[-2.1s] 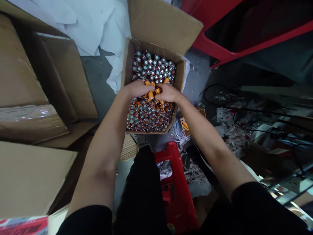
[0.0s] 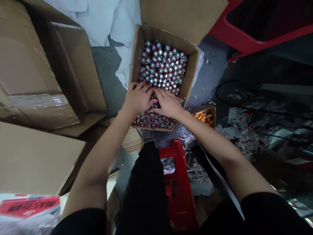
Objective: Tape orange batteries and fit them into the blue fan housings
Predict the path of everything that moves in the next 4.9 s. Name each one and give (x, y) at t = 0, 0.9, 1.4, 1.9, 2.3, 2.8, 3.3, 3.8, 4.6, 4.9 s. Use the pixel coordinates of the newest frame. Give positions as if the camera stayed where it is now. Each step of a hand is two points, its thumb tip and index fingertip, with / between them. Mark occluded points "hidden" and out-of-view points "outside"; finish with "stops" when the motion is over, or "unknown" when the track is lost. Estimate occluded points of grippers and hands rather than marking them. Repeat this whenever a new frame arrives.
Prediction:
handful of orange batteries: hidden hidden hidden (161, 94) (162, 92) (174, 84) (200, 122) hidden hidden hidden
left hand: (157, 100)/(156, 90) (159, 98)/(154, 92) (162, 98)/(153, 88) (156, 106)/(158, 88) (158, 98)/(157, 85) (159, 99)/(159, 85) (157, 99)/(160, 90) (152, 99)/(157, 89) (157, 107)/(159, 98) (154, 104)/(156, 94)
right hand: (152, 109)/(152, 89) (154, 102)/(154, 83) (157, 101)/(154, 90) (158, 96)/(160, 87) (158, 96)/(155, 82) (171, 81)/(171, 76) (200, 123)/(200, 119) (160, 110)/(160, 98) (162, 113)/(162, 105) (159, 109)/(159, 105)

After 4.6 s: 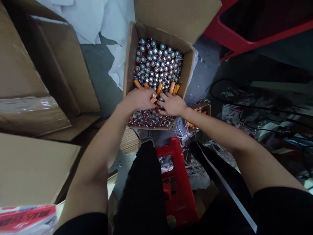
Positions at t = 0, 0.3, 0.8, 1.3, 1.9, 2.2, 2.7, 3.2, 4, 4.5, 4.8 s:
handful of orange batteries: (155, 98) (152, 97) (155, 102) (173, 109) (198, 120) hidden hidden hidden hidden hidden hidden
left hand: (153, 107)/(156, 97) (151, 103)/(152, 93) (154, 111)/(156, 101) (180, 121)/(176, 96) (194, 134)/(200, 124) (183, 117)/(183, 117) (161, 112)/(160, 104) (156, 104)/(157, 99) (159, 97)/(160, 86) (156, 98)/(159, 90) (156, 98)/(161, 90)
right hand: (159, 112)/(158, 104) (156, 109)/(155, 104) (156, 109)/(158, 103) (175, 122)/(178, 114) (202, 124)/(200, 116) (206, 116)/(203, 109) (160, 109)/(163, 100) (161, 110)/(164, 99) (160, 110)/(162, 99) (160, 109)/(159, 101) (160, 113)/(158, 108)

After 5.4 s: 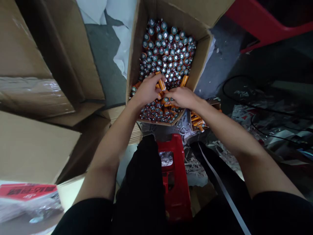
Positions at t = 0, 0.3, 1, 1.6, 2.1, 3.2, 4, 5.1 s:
handful of orange batteries: (164, 93) (171, 98) (203, 122) hidden hidden hidden hidden hidden
left hand: (160, 89)/(164, 83) (166, 92)/(159, 79) (190, 134)/(198, 132) (172, 102)/(174, 95) (170, 100)/(171, 99) (185, 108)/(195, 100) (221, 112)/(218, 107) (203, 106)/(199, 107)
right hand: (168, 103)/(164, 100) (177, 103)/(175, 97) (206, 127)/(207, 117) (173, 105)/(172, 90) (167, 90)/(173, 90) (206, 124)/(208, 115) (203, 141)/(203, 140) (195, 128)/(193, 125)

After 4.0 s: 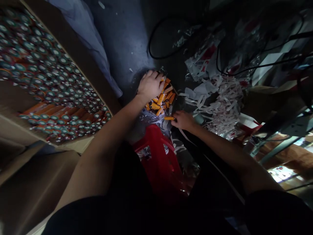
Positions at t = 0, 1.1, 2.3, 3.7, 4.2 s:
small cardboard box of orange batteries: (160, 97) (157, 96) hidden outside outside
left hand: (165, 80)/(163, 75) (145, 85)/(147, 87) unknown
right hand: (172, 120)/(174, 118) (160, 111)/(159, 108) outside outside unknown

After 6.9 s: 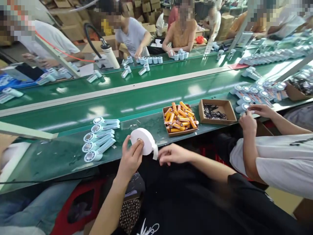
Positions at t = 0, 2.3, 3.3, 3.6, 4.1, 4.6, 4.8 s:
white tape roll: (142, 142) (145, 134) (157, 131) (155, 130) (153, 127) (156, 137) (148, 137)
orange battery: hidden hidden (172, 123) (169, 128) (173, 120) (174, 117) (214, 89)
left hand: (139, 150)/(145, 143) (150, 142)/(147, 136) (155, 140)/(160, 132) (152, 138)/(159, 131) (159, 133)/(157, 127) (160, 141)/(159, 136) (154, 148)/(154, 139)
right hand: (160, 162)/(156, 159) (170, 118)/(166, 118) (178, 129)/(181, 128) (172, 134)/(173, 125) (170, 121)/(171, 117) (179, 112)/(181, 111) (212, 92)/(214, 92)

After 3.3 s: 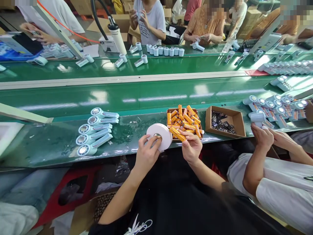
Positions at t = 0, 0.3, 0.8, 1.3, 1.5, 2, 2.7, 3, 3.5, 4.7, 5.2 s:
white tape roll: (158, 137) (156, 136) (155, 133) (157, 142) (147, 139) (146, 136) (146, 136) (146, 136) (146, 136) (144, 137) (138, 135)
light blue fan housing: (103, 114) (103, 114) (103, 114) (103, 114) (103, 114) (134, 108) (166, 101) (166, 102) (166, 99) (171, 95) (171, 95)
orange battery: (178, 134) (173, 138) (179, 131) (181, 128) (238, 107) (230, 135) (177, 90) (169, 98) hidden (175, 93) (175, 93)
orange battery: hidden hidden hidden hidden hidden hidden hidden hidden hidden (171, 135) (158, 137)
left hand: (155, 146)/(162, 139) (152, 143)/(161, 137) (161, 141)/(160, 134) (160, 148)/(160, 142) (152, 152)/(153, 142) unknown
right hand: (183, 141)/(186, 140) (175, 144)/(177, 134) (176, 131)/(177, 124) (188, 123)/(190, 121) (233, 109)/(235, 107) (228, 135)/(233, 129) (175, 90)/(175, 86) (166, 99)/(167, 97) (167, 107)/(166, 103) (168, 137)/(166, 129) (159, 152)/(156, 128)

